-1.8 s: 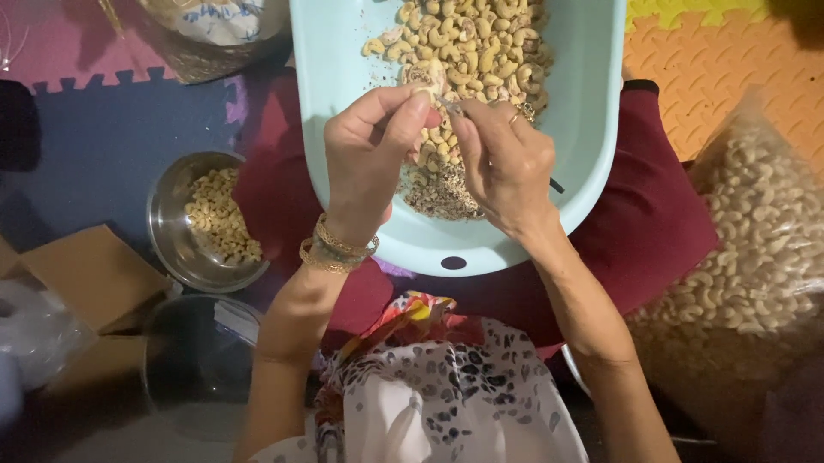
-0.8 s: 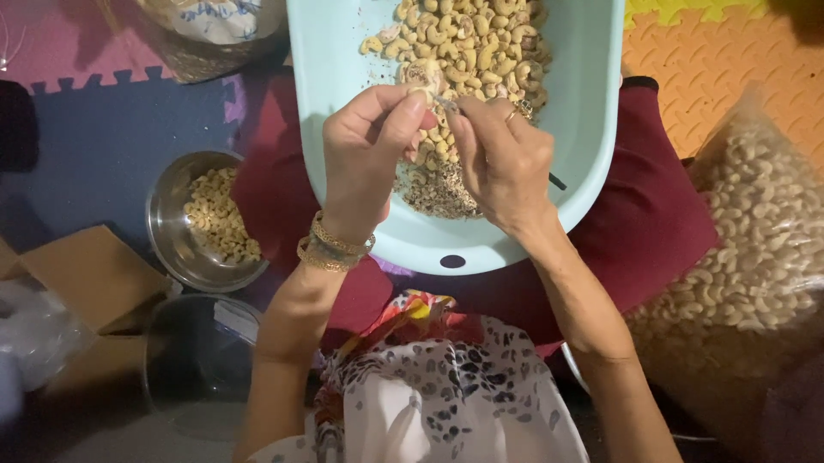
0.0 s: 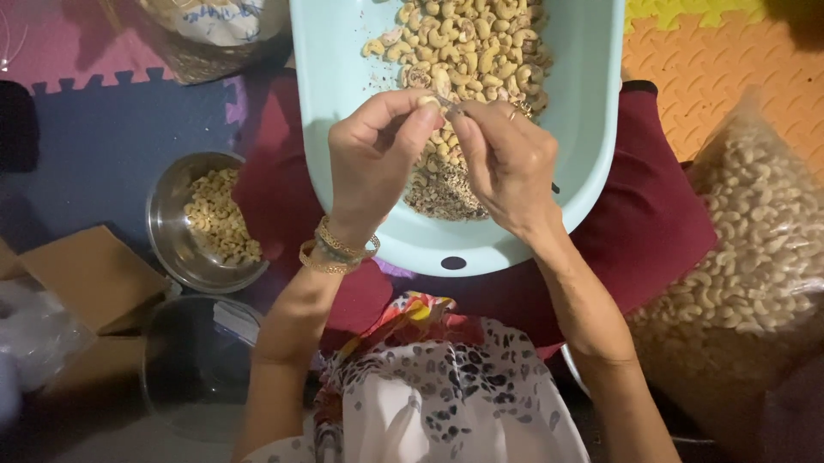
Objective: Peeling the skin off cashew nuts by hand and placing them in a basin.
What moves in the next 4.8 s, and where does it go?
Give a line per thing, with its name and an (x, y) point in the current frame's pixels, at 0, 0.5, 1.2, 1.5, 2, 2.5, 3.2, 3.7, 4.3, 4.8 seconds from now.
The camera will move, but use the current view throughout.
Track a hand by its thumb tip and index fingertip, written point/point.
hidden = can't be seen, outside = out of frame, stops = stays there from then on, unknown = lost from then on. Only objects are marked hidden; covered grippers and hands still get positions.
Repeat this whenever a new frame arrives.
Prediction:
small knife with thin black handle: (449, 107) (447, 108) (454, 90) (449, 113) (447, 112) (443, 109) (446, 106) (457, 88) (453, 97) (443, 107)
left hand: (433, 106)/(445, 108) (424, 112)/(434, 101) (419, 131)/(428, 128) (413, 122)/(422, 114) (416, 114)/(424, 99) (406, 98)/(423, 95) (408, 105)/(423, 98) (421, 125)/(436, 115) (421, 114)/(425, 89) (415, 110)/(420, 90)
right hand: (466, 115)/(445, 121) (456, 117)/(454, 110) (460, 101)/(456, 99) (455, 116)/(444, 116) (453, 117)/(443, 116) (453, 118)/(447, 108) (453, 111)/(451, 104) (467, 92)/(450, 86) (465, 106)/(452, 98) (455, 115)/(449, 104)

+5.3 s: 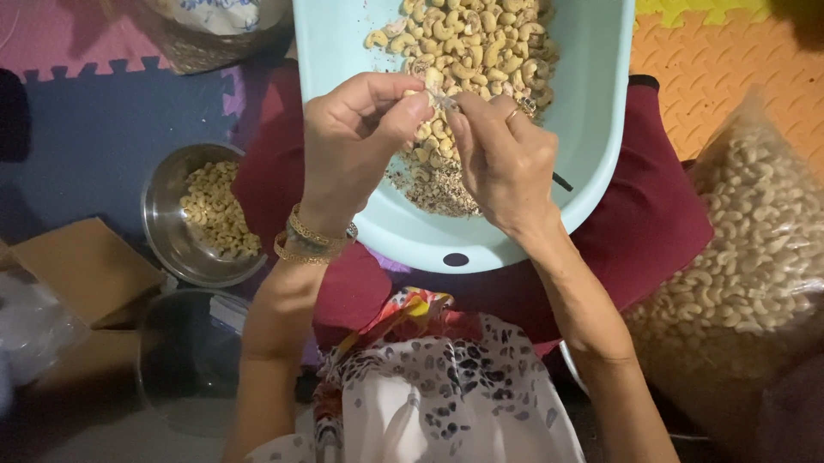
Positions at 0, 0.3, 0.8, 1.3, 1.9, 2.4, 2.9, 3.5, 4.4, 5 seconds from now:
small knife with thin black handle: (447, 103) (459, 71) (448, 104) (447, 99) (448, 106) (454, 97) (446, 106) (462, 98) (519, 114) (519, 116)
pale cashew nut: (417, 98) (437, 122) (421, 99) (422, 99) (429, 92) (436, 105) (417, 102) (436, 115) hidden hidden
left hand: (419, 109)/(423, 85) (443, 137)/(450, 123) (422, 112)/(425, 92) (422, 109)/(426, 94) (409, 102)/(425, 89) (418, 121)/(432, 112) (414, 114)/(422, 95) (416, 131)/(432, 119) (242, 56)/(234, 30) (407, 42)/(409, 39)
right hand: (455, 110)/(455, 97) (466, 84)/(459, 72) (458, 112)/(452, 103) (458, 107)/(456, 95) (458, 112)/(449, 103) (463, 101)/(451, 96) (457, 114)/(450, 107) (469, 101)/(457, 102) (556, 63)/(532, 46) (542, 61)/(519, 48)

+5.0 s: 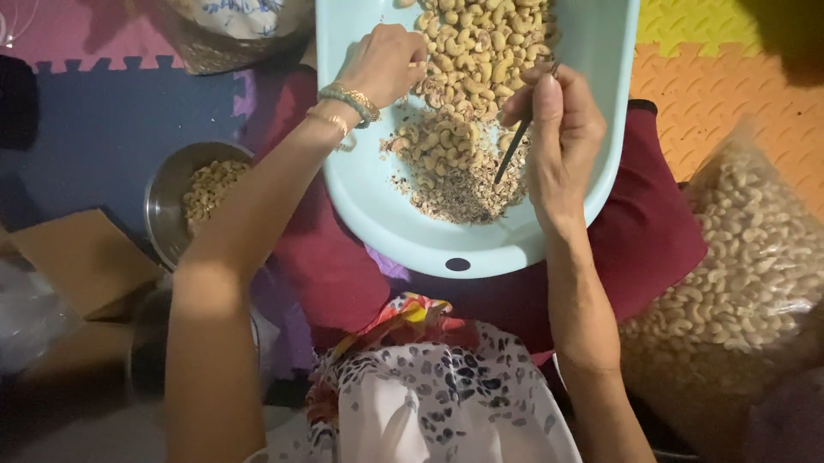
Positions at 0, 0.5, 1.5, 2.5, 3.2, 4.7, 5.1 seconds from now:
small knife with thin black handle: (520, 132) (518, 89) (475, 124) (473, 124) (470, 128) (514, 97) (514, 101)
curved whole cashew nut: hidden (472, 111) (461, 109) (461, 114) (463, 110) (470, 100) (480, 89)
left hand: (416, 68)/(418, 66) (477, 128)/(486, 96) (453, 139)/(468, 92) (454, 144)/(470, 103) (457, 136)/(464, 92) (465, 120)/(467, 83) (467, 94)/(473, 72)
right hand: (542, 84)/(521, 73) (482, 98)/(486, 81) (482, 134)/(472, 116) (477, 130)/(475, 114) (473, 136)/(470, 120) (482, 115)/(481, 107) (484, 102)/(486, 99)

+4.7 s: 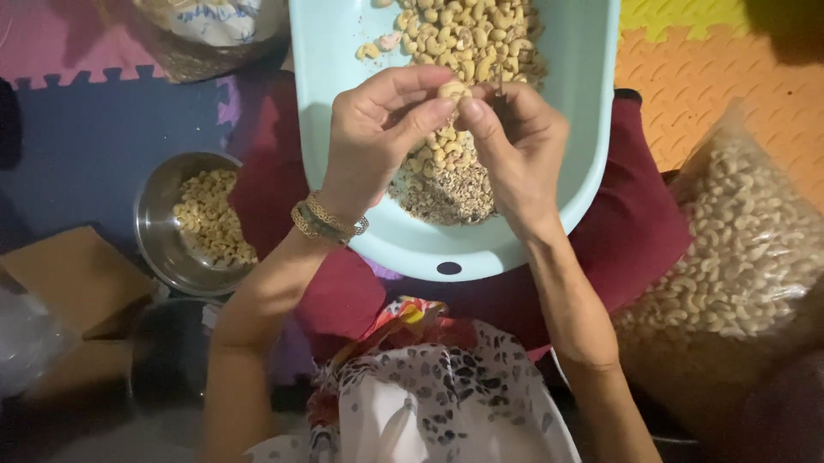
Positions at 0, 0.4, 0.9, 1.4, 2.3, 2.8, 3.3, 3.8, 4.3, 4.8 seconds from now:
small knife with thin black handle: (498, 89) (498, 94) (469, 60) (447, 67) (449, 80) (448, 83) (448, 85) (468, 80) (453, 94) (452, 96)
curved whole cashew nut: (453, 94) (462, 83) (441, 58) (426, 54) (430, 55) (430, 61) (434, 60) (439, 84) (436, 70) (439, 71)
left hand: (448, 115)/(448, 77) (449, 88)/(454, 64) (422, 62)/(429, 41) (408, 61)/(409, 36) (413, 65)/(417, 40) (415, 66)/(422, 48) (422, 76)/(430, 48) (425, 98)/(438, 71) (422, 84)/(438, 59) (425, 88)/(435, 61)
right hand: (466, 109)/(465, 101) (468, 96)/(470, 92) (484, 64)/(457, 58) (459, 74)/(440, 52) (462, 89)/(448, 66) (466, 94)/(451, 72) (468, 98)/(453, 78) (481, 92)/(467, 79) (474, 102)/(454, 91) (470, 104)/(455, 93)

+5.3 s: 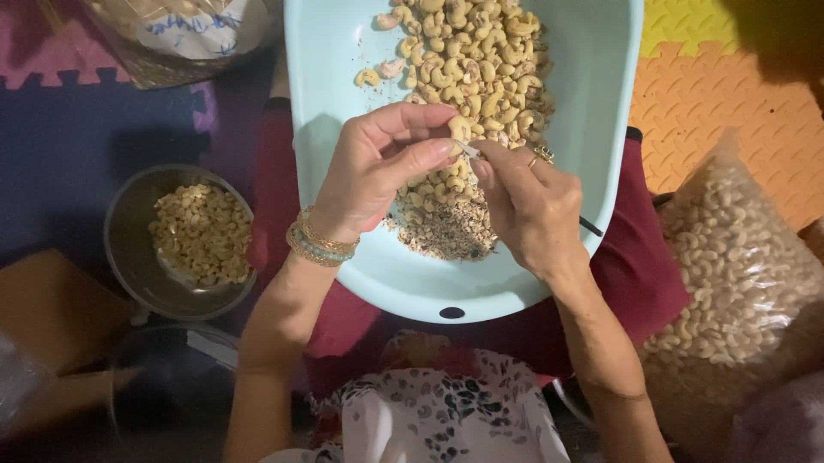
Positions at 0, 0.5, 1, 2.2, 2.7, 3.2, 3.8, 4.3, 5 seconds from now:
small knife with thin black handle: (469, 150) (475, 142) (467, 148) (468, 146) (468, 144) (501, 127) (505, 114) (468, 138) (470, 133)
right hand: (490, 161)/(471, 144) (489, 151)/(470, 142) (485, 154)/(465, 141) (485, 155)/(468, 147) (483, 152)/(472, 137) (475, 141)/(477, 116) (507, 122)/(480, 115) (483, 148)/(470, 137) (481, 143)/(466, 130)

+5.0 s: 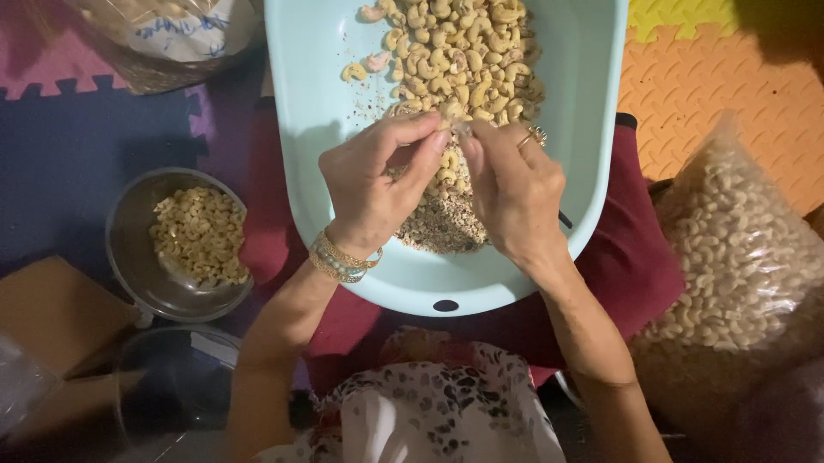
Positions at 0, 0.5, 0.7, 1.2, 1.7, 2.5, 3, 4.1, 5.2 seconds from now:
small knife with thin black handle: (462, 129) (491, 118) (488, 120) (463, 132) (480, 113) (463, 135) stops
curved whole cashew nut: (449, 117) (461, 131) (461, 131) (449, 121) (453, 121) (449, 125) (447, 123) stops
left hand: (442, 134)/(439, 121) (446, 150)/(452, 124) (447, 155)/(454, 128) (443, 142)/(441, 120) (445, 141)/(448, 122) (435, 142)/(448, 119) (440, 136)/(447, 113) (427, 140)/(440, 121) (429, 137)/(441, 118)
right hand: (473, 138)/(458, 126) (475, 119)/(465, 108) (483, 123)/(464, 112) (475, 144)/(463, 132) (489, 121)/(475, 112) (478, 143)/(462, 136) (474, 141)/(463, 133) stops

